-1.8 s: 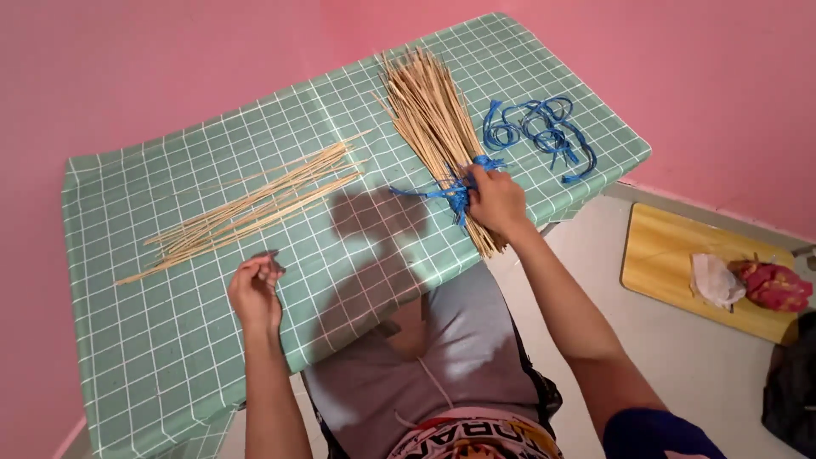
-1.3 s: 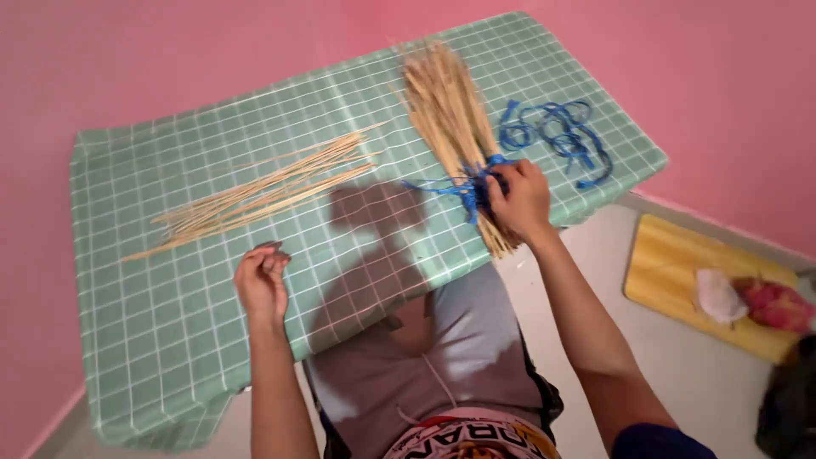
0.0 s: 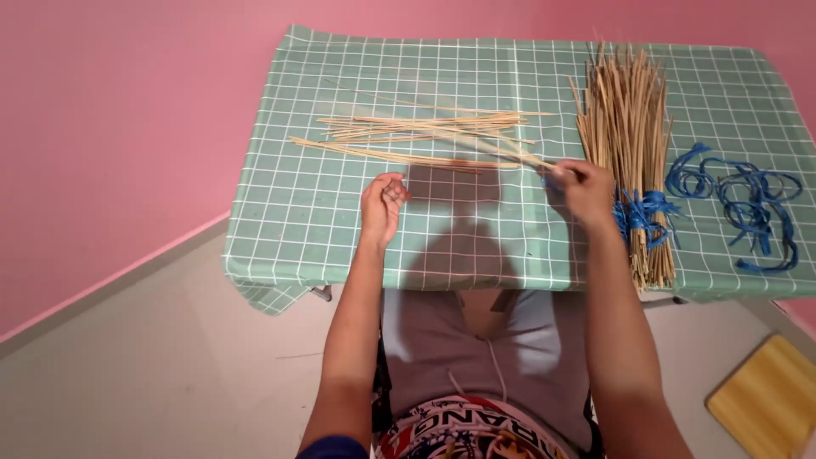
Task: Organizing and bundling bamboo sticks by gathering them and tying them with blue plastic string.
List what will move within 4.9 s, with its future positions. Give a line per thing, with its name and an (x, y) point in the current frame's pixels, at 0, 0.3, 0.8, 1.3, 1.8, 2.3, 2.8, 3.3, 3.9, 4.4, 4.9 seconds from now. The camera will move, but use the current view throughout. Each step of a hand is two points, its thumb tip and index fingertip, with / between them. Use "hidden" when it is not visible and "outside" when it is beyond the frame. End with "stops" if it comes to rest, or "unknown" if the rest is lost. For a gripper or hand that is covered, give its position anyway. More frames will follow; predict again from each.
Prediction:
bunch of untied bamboo sticks: (446, 136) (403, 193) (412, 193) (399, 196) (387, 196) (395, 195) (389, 192) (390, 189) stops
left hand: (388, 176)/(399, 171) (383, 175)/(396, 156) (395, 170)/(409, 189) (394, 168)/(412, 196) (383, 168)/(401, 195) (385, 167)/(404, 192) (381, 165)/(407, 159) (385, 166)/(417, 182) (390, 165)/(402, 150) (372, 166)/(393, 146) (386, 171)/(395, 145)
right hand: (559, 174)/(558, 169) (506, 196)/(504, 193) (530, 190)/(540, 180) (523, 198)/(528, 199) (517, 168)/(523, 152) (522, 172)/(524, 176) (550, 180)/(546, 184) (573, 168)/(575, 170) (548, 183)/(545, 187) (552, 181)/(550, 182) (527, 196)/(520, 200)

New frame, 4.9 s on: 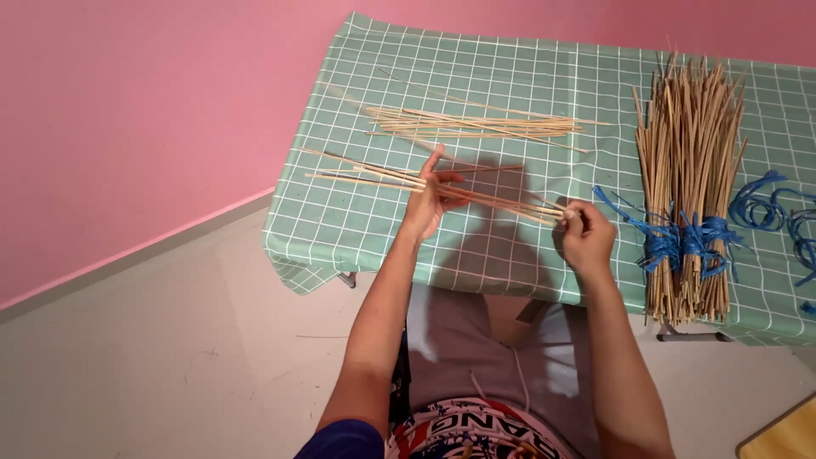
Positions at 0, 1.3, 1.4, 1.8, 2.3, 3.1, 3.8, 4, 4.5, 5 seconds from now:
left hand: (430, 171)/(440, 146) (423, 167)/(461, 179) (424, 168)/(464, 182) (431, 169)/(453, 200) (416, 166)/(447, 186) (410, 167)/(449, 180) (410, 166)/(450, 169) (421, 168)/(449, 179) (426, 169)/(454, 173) (428, 170)/(455, 176)
right hand: (569, 211)/(561, 214) (581, 211)/(574, 203) (586, 210)/(575, 199) (557, 213)/(563, 207) (560, 173)/(558, 166) (538, 176)/(533, 159) (569, 196)/(566, 194) (558, 204)/(554, 203) (555, 211)/(551, 208) (603, 193)/(557, 181)

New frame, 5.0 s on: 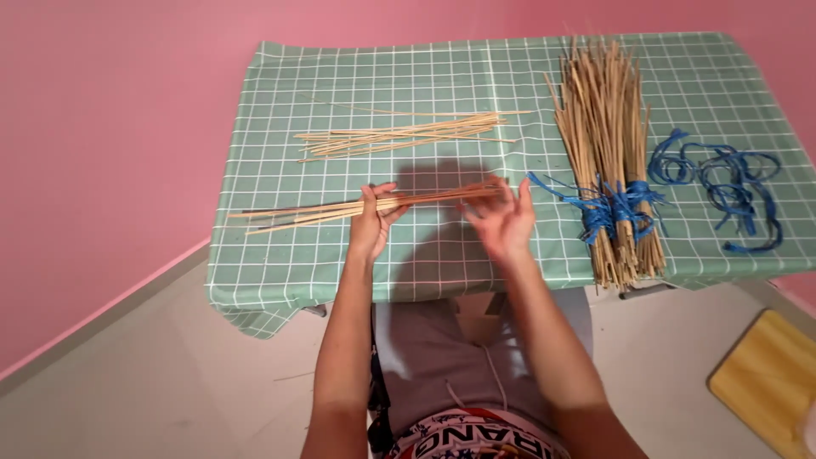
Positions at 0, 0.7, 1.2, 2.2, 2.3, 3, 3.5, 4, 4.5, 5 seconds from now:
bunch of untied bamboo sticks: (372, 205) (374, 210) (363, 214) (371, 205) (368, 205) (363, 207) (364, 208) (358, 208) stops
right hand: (530, 176)/(487, 172) (517, 154)/(495, 146) (507, 159)/(506, 155) (501, 199)/(514, 176) (489, 211)/(522, 175) (482, 221)/(503, 184) (486, 215)/(502, 184) (515, 145)/(509, 141) (475, 144)/(469, 125) (506, 159)/(506, 159)

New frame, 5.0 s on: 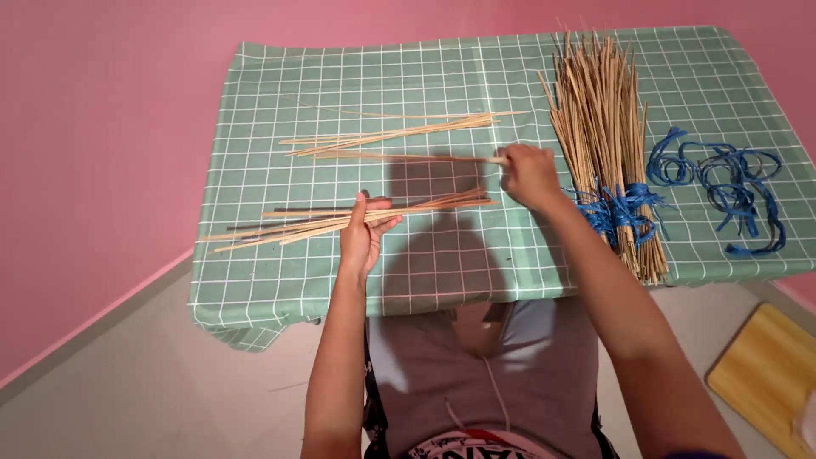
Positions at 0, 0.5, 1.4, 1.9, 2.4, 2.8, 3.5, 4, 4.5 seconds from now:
left hand: (357, 196)/(385, 203) (355, 190)/(384, 183) (355, 192)/(379, 176) (356, 192)/(383, 194) (349, 191)/(379, 198) (347, 190)/(378, 198) (328, 195)/(376, 206) (329, 196)/(376, 210) (345, 194)/(383, 198)
right hand: (508, 165)/(508, 164) (488, 191)/(483, 199) (486, 196)/(480, 200) (483, 192)/(479, 184) (529, 195)/(528, 187) (510, 200)/(507, 182) (489, 203)/(522, 180) (513, 162)/(515, 155) (491, 171)/(491, 163)

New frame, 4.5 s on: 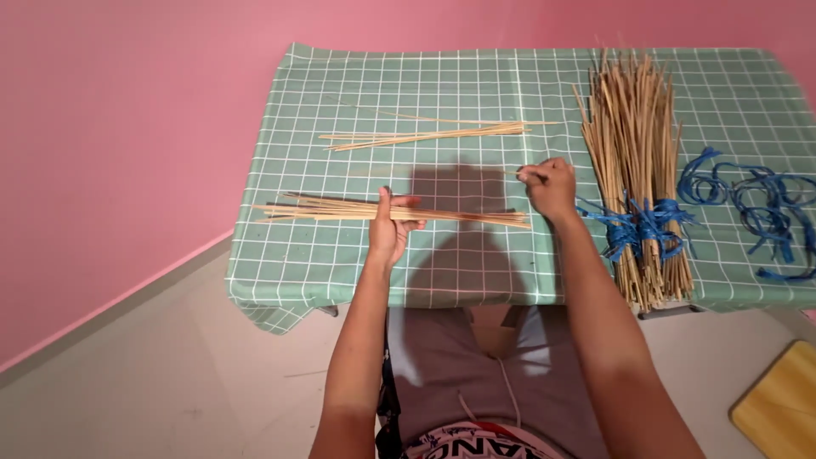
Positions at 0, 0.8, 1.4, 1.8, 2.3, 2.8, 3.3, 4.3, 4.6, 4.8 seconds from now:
right hand: (523, 180)/(524, 172) (524, 206)/(520, 203) (524, 218)/(522, 201) (521, 221)/(520, 203) (523, 221)/(523, 210) (522, 221)/(524, 214) stops

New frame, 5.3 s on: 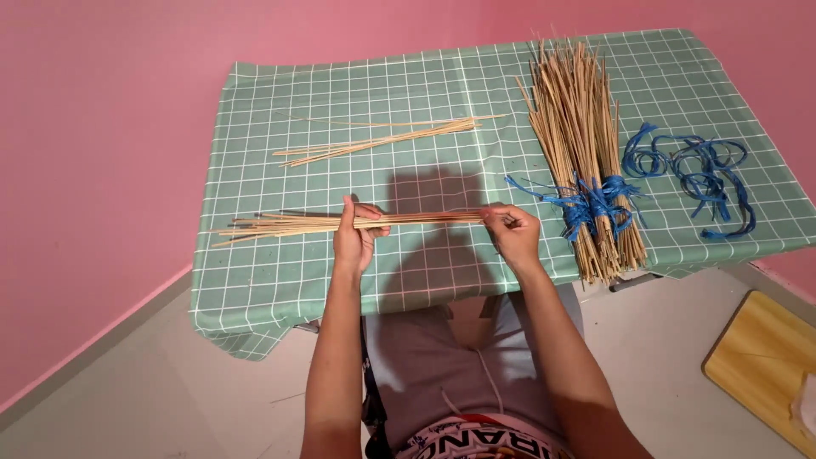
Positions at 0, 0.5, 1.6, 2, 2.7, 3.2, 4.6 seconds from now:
thin bunch of loose bamboo sticks: (379, 139) (379, 139) (379, 139) (379, 139) (379, 139) (375, 134) (395, 143)
left hand: (343, 197)/(376, 217) (348, 198)/(380, 207) (351, 200)/(379, 215) (349, 199)/(379, 207) (347, 197)/(375, 206) (350, 196)/(378, 202) (350, 194)/(381, 200)
right hand: (484, 214)/(486, 211) (485, 215)/(484, 202) (496, 207)/(489, 206) (494, 205)/(485, 204) (502, 162)/(485, 174) (462, 137)/(460, 122) (474, 145)/(478, 151)

